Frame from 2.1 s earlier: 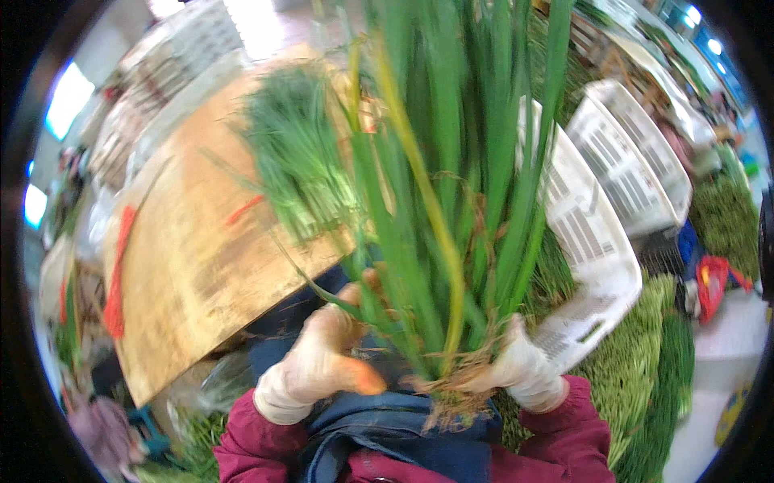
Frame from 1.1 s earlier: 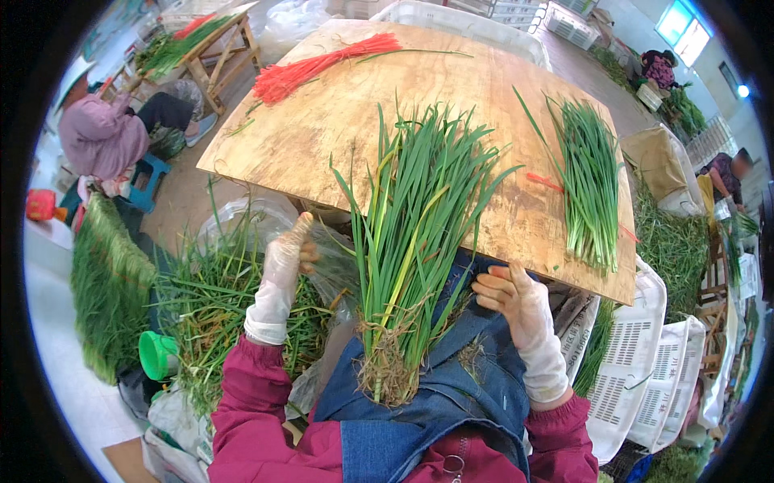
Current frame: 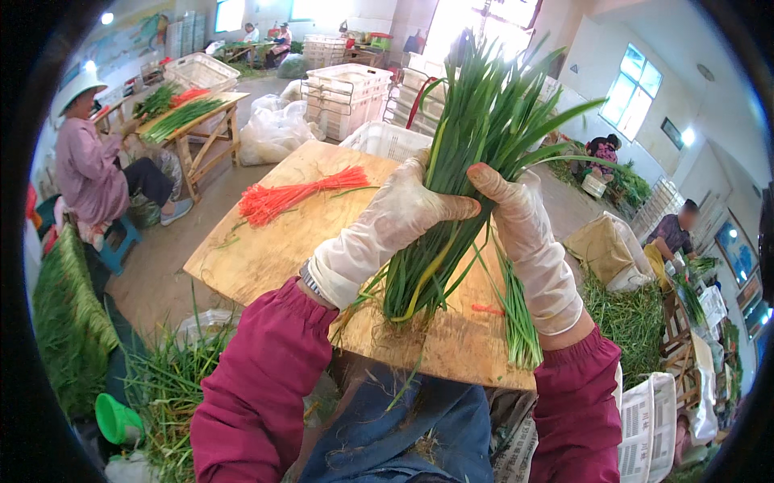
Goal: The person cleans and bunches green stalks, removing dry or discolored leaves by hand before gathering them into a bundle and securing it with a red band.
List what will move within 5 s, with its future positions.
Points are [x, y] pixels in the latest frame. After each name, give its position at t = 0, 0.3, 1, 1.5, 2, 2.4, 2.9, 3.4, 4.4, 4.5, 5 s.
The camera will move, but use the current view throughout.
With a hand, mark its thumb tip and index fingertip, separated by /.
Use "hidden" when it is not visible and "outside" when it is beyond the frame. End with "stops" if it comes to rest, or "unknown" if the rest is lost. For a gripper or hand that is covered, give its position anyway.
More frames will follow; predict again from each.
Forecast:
large bunch of green stalks: [462, 193] [469, 198] [456, 208] [442, 186] [442, 194] [450, 209] [459, 212] [481, 225] [511, 237] [506, 233] [507, 179]
left hand: [477, 209]/[463, 171] [490, 217]/[478, 186] [367, 334]/[359, 316] [351, 264]/[347, 249] [325, 269]/[323, 267] [327, 281]/[318, 277] [302, 231]/[311, 195] [412, 236]/[446, 245] [291, 409]/[301, 391] [277, 416]/[285, 399] [316, 425]/[284, 325]
right hand: [477, 167]/[467, 146] [457, 144]/[458, 134] [486, 117]/[484, 127] [503, 87]/[506, 97] [472, 94]/[492, 110] [497, 82]/[503, 106] [501, 107]/[502, 110] [513, 127]/[514, 125] [566, 132]/[556, 126] [569, 129]/[560, 124] [592, 61]/[588, 65]

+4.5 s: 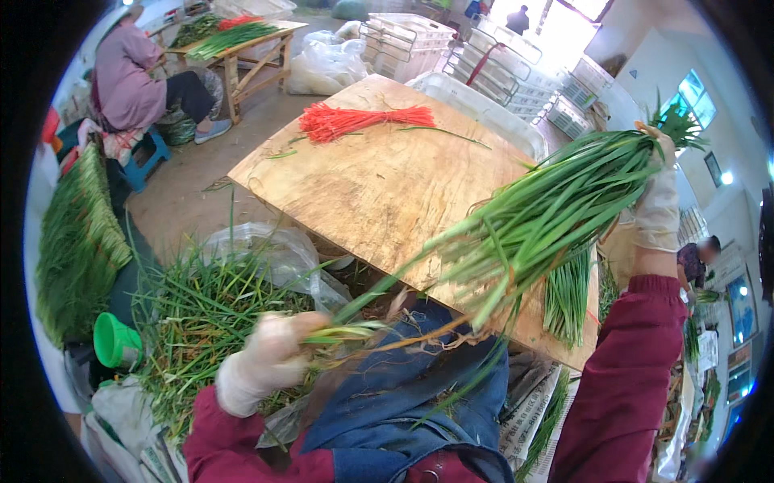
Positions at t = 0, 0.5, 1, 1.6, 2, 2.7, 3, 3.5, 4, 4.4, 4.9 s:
large bunch of green stalks: [562, 203] [578, 151] [561, 134] [523, 111] [558, 151] [563, 142] [542, 171] [540, 181] [553, 186] [561, 193] [557, 212]
left hand: [315, 347]/[331, 327] [374, 359]/[342, 244] [249, 276]/[258, 279] [441, 232]/[457, 210] [205, 353]/[202, 341] [464, 221]/[478, 228] [146, 303]/[151, 297] [416, 260]/[399, 248] [239, 286]/[236, 273] [423, 263]/[423, 255] [380, 279]/[361, 241]
right hand: [640, 126]/[631, 119] [673, 76]/[670, 78] [676, 60]/[676, 75] [650, 28]/[641, 48] [669, 68]/[667, 87] [641, 48]/[639, 61] [645, 68]/[644, 80] [652, 79]/[654, 87] [680, 98]/[675, 98] [667, 95]/[665, 101] [690, 113]/[683, 107]

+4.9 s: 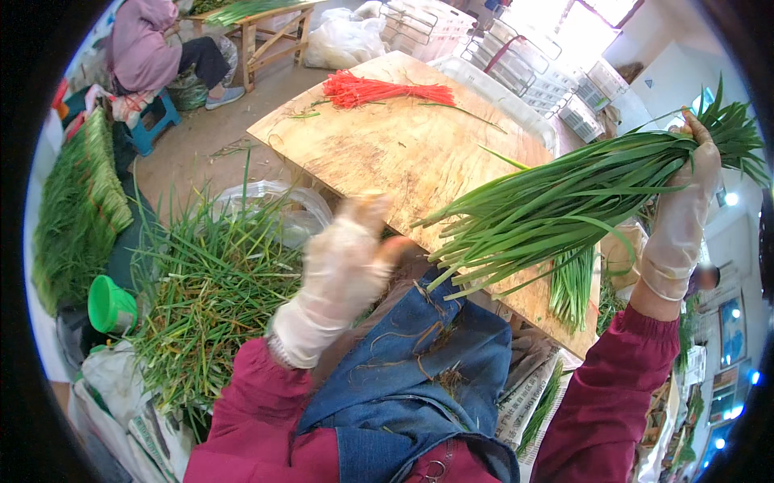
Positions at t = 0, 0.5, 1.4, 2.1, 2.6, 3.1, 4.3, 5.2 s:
large bunch of green stalks: [574, 193] [564, 199] [571, 220] [596, 240] [597, 267] [601, 286] [588, 273] [594, 287]
left hand: [407, 237]/[391, 197] [241, 165]/[294, 135] [443, 245]/[448, 233] [283, 261]/[289, 258] [470, 305]/[474, 282] [357, 294]/[360, 294] [382, 318]/[382, 287] [309, 310]/[310, 300]
right hand: [700, 118]/[695, 112] [678, 106]/[672, 97] [687, 129]/[676, 113] [708, 174]/[702, 153] [719, 184]/[716, 175] [724, 209]/[721, 201] [701, 207]/[695, 186] [701, 215]/[695, 219]

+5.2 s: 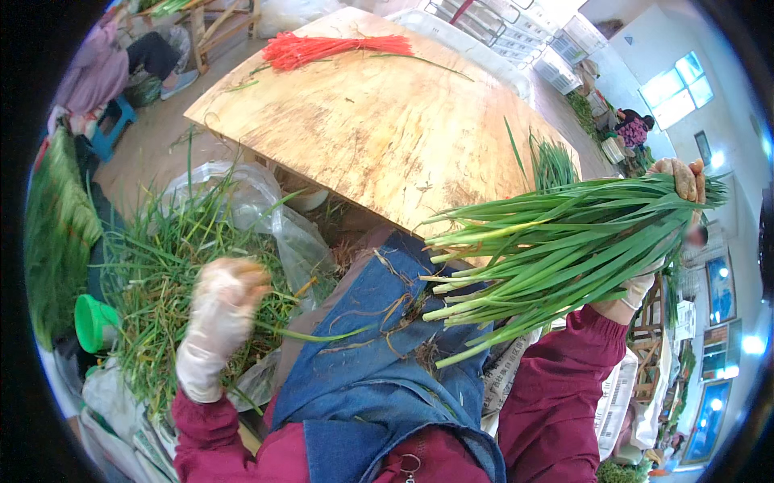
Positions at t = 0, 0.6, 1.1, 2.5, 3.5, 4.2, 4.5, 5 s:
large bunch of green stalks: [574, 248] [571, 245] [563, 248] [543, 258] [552, 280] [555, 282] [547, 279] [568, 303]
left hand: [259, 298]/[259, 287] [465, 238]/[461, 229] [453, 219]/[463, 225] [203, 150]/[240, 114] [410, 281]/[417, 270] [415, 276]/[417, 257] [410, 266]/[407, 261] [197, 272]/[196, 265]
right hand: [695, 174]/[689, 178] [729, 188]/[726, 161] [712, 185]/[704, 153] [683, 186]/[678, 159] [713, 192]/[712, 184] [708, 197]/[708, 189] [702, 201]/[700, 190] [728, 218]/[725, 212]

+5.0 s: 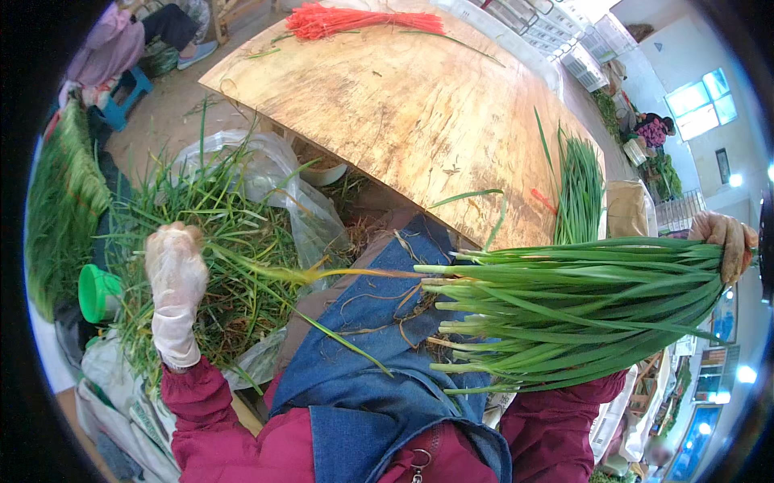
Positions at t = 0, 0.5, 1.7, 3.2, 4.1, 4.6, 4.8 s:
large bunch of green stalks: [587, 308] [586, 310] [580, 314] [574, 318] [471, 231] [483, 215] [470, 218]
left hand: [205, 245]/[204, 237] [449, 298]/[454, 275] [431, 305]/[453, 275] [167, 256]/[172, 239] [324, 271]/[360, 296] [188, 246]/[182, 224] [368, 309]/[379, 285]
right hand: [750, 245]/[748, 239] [753, 250]/[752, 245] [752, 251]/[749, 249] [738, 295]/[737, 285] [602, 137]/[588, 133] [571, 143]/[565, 141] [549, 139]/[549, 138]

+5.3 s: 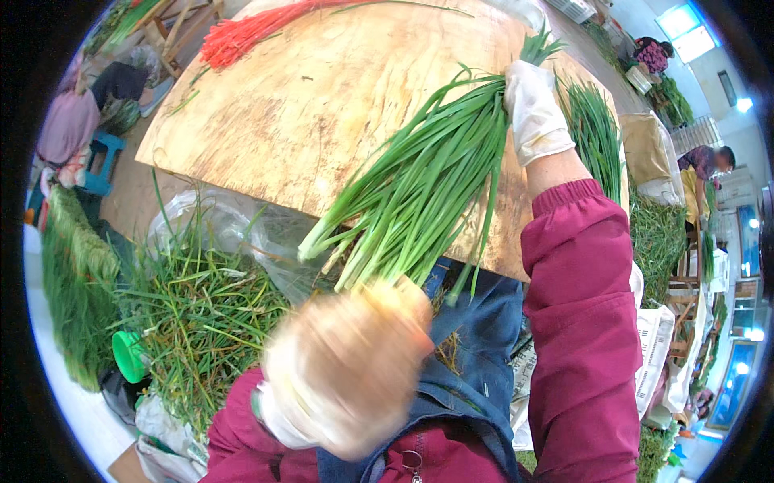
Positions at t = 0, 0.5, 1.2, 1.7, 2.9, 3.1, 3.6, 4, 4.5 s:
small handful of green stalks: hidden hidden hidden [436, 258] [481, 253] [484, 255] [484, 256] [481, 251] [467, 259]
left hand: [409, 332]/[414, 297] [449, 263]/[449, 223] [162, 341]/[153, 327] [384, 324]/[395, 311] [424, 294]/[418, 286] [423, 307]/[418, 288] [447, 298]/[446, 312] [319, 377]/[311, 377] [386, 292]/[377, 283]
right hand: [499, 88]/[501, 84] [490, 85]/[503, 83] [527, 270]/[509, 264] [429, 270]/[421, 268] [456, 281]/[447, 276] [443, 280]/[448, 274] [456, 289]/[458, 277] [453, 284]/[454, 267] [522, 270]/[527, 260]

